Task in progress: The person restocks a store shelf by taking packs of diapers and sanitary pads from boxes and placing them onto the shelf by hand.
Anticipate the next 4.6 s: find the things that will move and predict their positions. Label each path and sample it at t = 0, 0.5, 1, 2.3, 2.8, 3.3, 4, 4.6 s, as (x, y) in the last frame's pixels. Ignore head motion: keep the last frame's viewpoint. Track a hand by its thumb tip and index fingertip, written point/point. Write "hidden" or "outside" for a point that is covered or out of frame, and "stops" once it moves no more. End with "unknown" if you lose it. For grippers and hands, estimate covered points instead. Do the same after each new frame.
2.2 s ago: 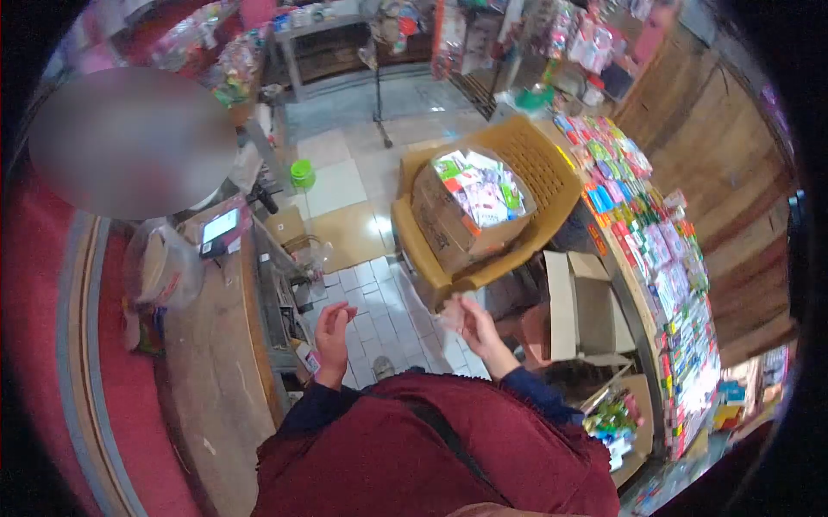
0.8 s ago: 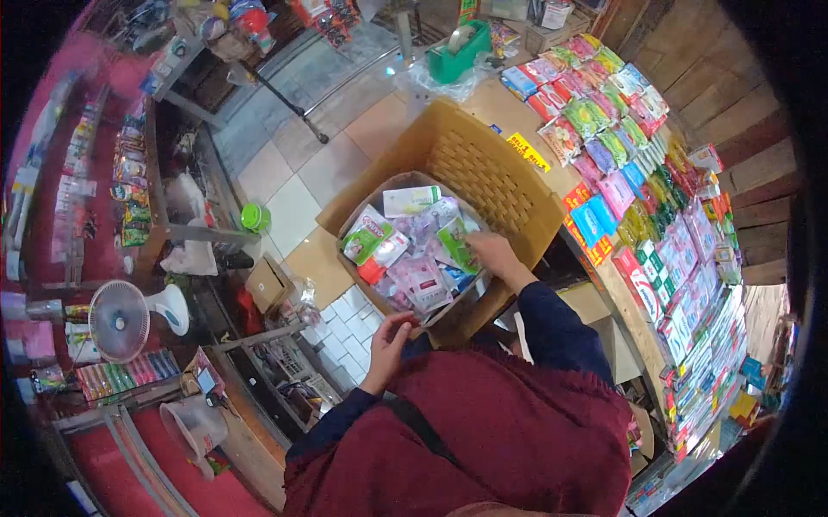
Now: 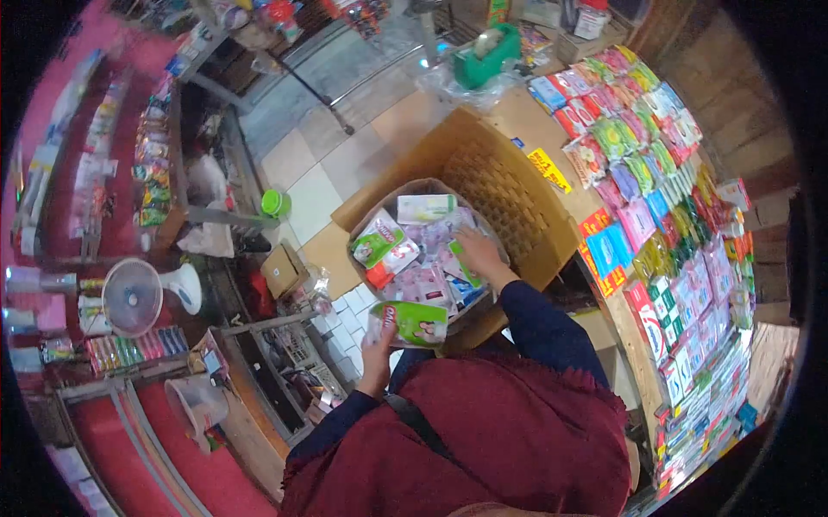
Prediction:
green Nuvo soap pouch: (410, 323) (362, 390) outside outside outside outside outside outside
green Nuvo soap pouch: (464, 260) (443, 228) (325, 467) outside outside outside outside outside
left hand: (389, 325)/(388, 317) (369, 383)/(374, 379) (336, 499)/(331, 497) outside outside outside outside outside
right hand: (458, 252)/(456, 237) (456, 227)/(458, 224) (324, 460)/(324, 458) outside outside outside outside outside

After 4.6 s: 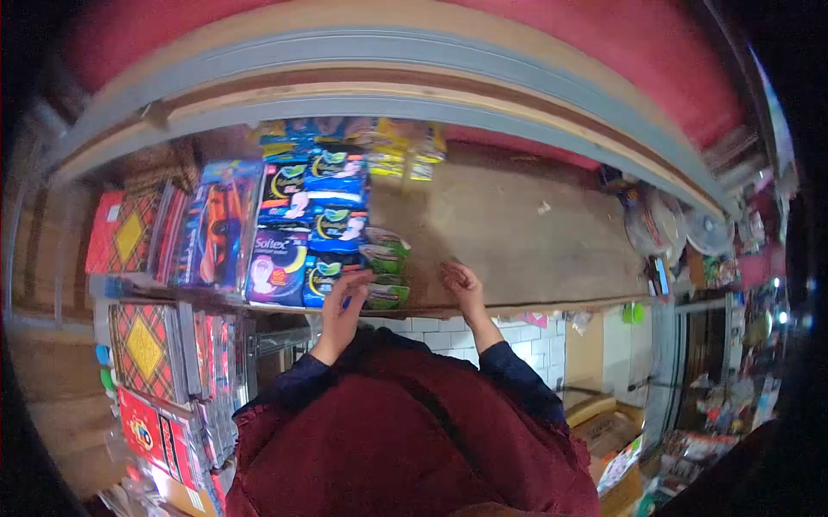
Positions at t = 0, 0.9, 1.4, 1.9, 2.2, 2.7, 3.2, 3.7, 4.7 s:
green Nuvo soap pouch: (634, 442) (634, 442) (634, 442) (634, 442) (634, 442) (637, 456) (632, 454) (628, 443) (563, 399)
green Nuvo soap pouch: hidden hidden hidden hidden hidden (664, 469) (664, 469) (645, 449) (635, 419)
left hand: (365, 290)/(367, 274) (605, 451)/(604, 452) (652, 436)/(650, 439) (653, 448)/(650, 449) (647, 454)/(645, 455) (645, 465)/(643, 464) (643, 467)/(641, 463) (642, 454)/(639, 450) (581, 414)/(581, 404)
right hand: (446, 279)/(447, 264) (578, 463)/(579, 457) (619, 457)/(620, 454) (639, 464)/(638, 464) (639, 454)/(639, 457) (637, 475)/(638, 474) (650, 464)/(647, 460) (637, 451)/(635, 453) (622, 400)/(623, 392)

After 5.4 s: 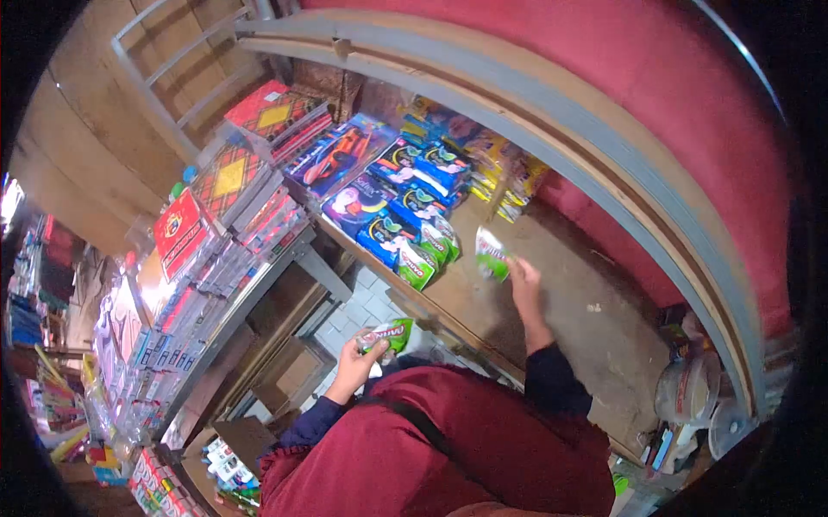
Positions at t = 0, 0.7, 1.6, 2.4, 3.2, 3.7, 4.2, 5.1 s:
green Nuvo soap pouch: (386, 337) (360, 254) (418, 236) (465, 216) hidden hidden hidden hidden
green Nuvo soap pouch: (490, 253) (456, 226) stops
left hand: (385, 343)/(384, 336) (355, 250)/(359, 247) (398, 232)/(410, 224) (340, 230)/(347, 218) (445, 368)/(455, 368) outside outside outside
right hand: (509, 261)/(508, 257) (467, 257)/(479, 235) (428, 216)/(430, 209) (466, 211)/(471, 207) (519, 441)/(531, 437) outside outside outside

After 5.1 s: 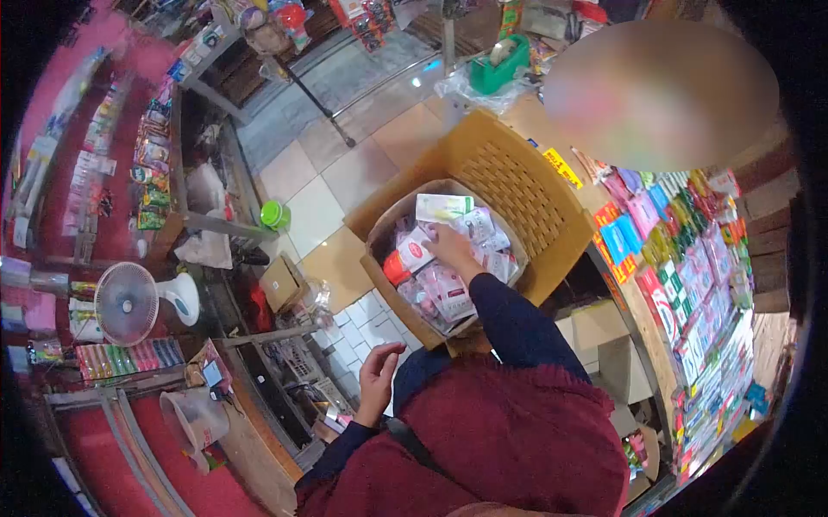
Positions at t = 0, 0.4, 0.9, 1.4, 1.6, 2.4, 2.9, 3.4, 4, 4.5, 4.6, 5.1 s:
red and white soap pouch: (408, 256) (398, 278) (412, 349) (406, 398) (399, 417) outside outside outside outside outside outside outside
white pouch with green top: (444, 208) (444, 208) (440, 208) (435, 211) (411, 230) outside outside outside outside outside outside outside
left hand: (395, 355)/(399, 346) (407, 319)/(368, 284) (404, 348)/(398, 338) (394, 402)/(399, 389) (389, 426)/(391, 414) outside outside outside outside outside outside outside
right hand: (426, 243)/(433, 229) (403, 298)/(388, 289) (453, 202)/(455, 190) (451, 203)/(451, 200) (431, 221)/(430, 214) outside outside outside outside outside outside outside

